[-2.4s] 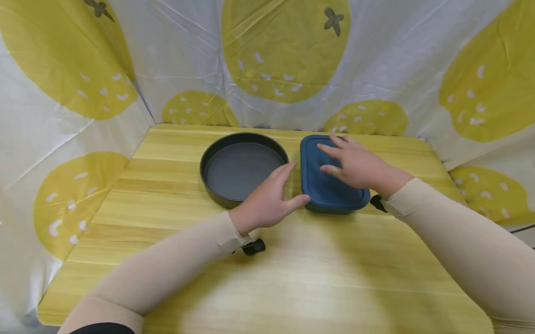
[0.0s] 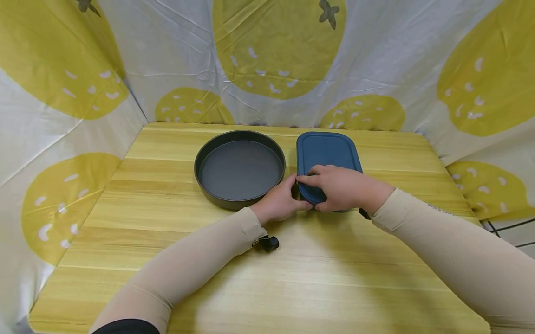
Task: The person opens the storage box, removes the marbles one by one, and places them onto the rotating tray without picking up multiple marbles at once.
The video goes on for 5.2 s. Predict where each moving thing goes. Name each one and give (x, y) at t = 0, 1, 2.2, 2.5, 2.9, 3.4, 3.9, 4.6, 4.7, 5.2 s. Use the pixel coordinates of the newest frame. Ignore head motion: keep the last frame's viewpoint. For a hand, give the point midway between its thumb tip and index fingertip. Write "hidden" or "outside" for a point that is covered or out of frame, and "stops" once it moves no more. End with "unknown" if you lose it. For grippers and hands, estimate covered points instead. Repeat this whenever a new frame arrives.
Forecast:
blue storage box lid: (329, 166) (332, 165) (333, 161) (337, 152) (345, 146) (359, 158) (367, 159) (377, 159) (379, 159) (387, 160)
right hand: (314, 194) (315, 193) (325, 180) (335, 173) (349, 165) (367, 168) (378, 172) (396, 172) (400, 173) (421, 174)

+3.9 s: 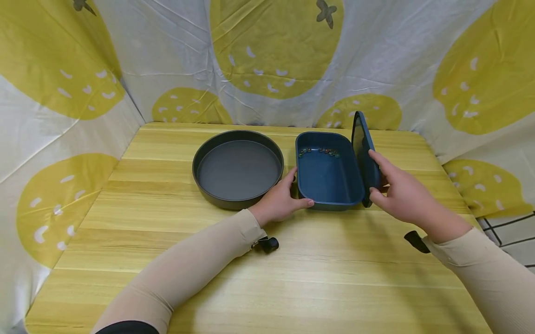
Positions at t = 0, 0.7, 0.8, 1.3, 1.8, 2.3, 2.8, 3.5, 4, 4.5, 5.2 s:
blue storage box lid: (364, 158) (373, 158) (375, 158) (383, 160) (386, 166) (386, 169) (386, 172) stops
right hand: (376, 170) (394, 171) (397, 171) (418, 172) (423, 181) (421, 188) (421, 190) (421, 195) (419, 189) (415, 176) (376, 151)

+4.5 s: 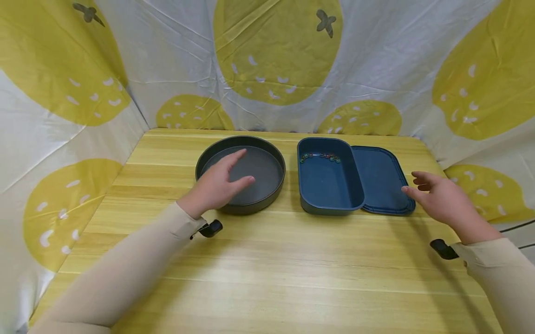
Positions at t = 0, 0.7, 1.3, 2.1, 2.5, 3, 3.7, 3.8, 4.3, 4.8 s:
small glass marble: hidden hidden hidden hidden hidden (306, 165) (304, 159) (304, 152) (275, 139) (243, 145)
left hand: (256, 164) (212, 155) unknown
right hand: (416, 181) (376, 156) (338, 146) (314, 152) (312, 159) (309, 165) (308, 159) (308, 154) (278, 140) (247, 145)

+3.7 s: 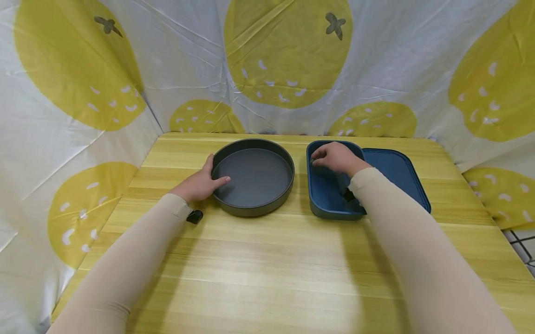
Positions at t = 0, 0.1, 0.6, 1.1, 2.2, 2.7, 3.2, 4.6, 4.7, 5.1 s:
small glass marble: (312, 161) (312, 154) (282, 141) (250, 146) (227, 157) stops
small glass marble: hidden hidden hidden hidden hidden hidden (314, 168) (263, 141) (258, 141) (245, 148)
right hand: (318, 162) (318, 157) (287, 143) (256, 147) (302, 137) (321, 157) (318, 166) (269, 142) (264, 143) (251, 149)

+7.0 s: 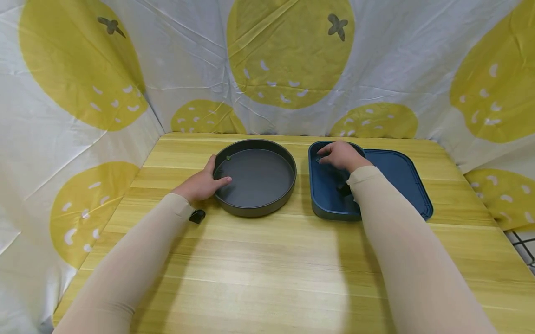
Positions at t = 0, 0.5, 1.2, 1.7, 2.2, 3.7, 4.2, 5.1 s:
small glass marble: hidden hidden (315, 168) (314, 162) (311, 145) (225, 161) stops
right hand: (325, 158) (325, 160) (319, 167) (319, 161) (315, 146) (255, 153) (295, 137) (324, 159)

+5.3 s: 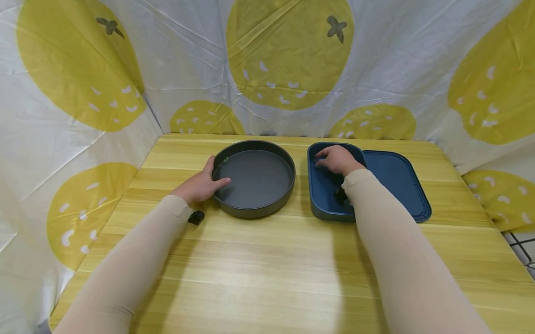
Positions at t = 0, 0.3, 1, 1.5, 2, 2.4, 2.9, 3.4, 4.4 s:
small glass marble: hidden hidden (312, 166) (310, 146) (286, 140) (266, 141) (253, 145) (252, 174) (252, 174)
right hand: (322, 161) (321, 164) (317, 165) (315, 148) (291, 141) (271, 144) (257, 147) (257, 148) (329, 141)

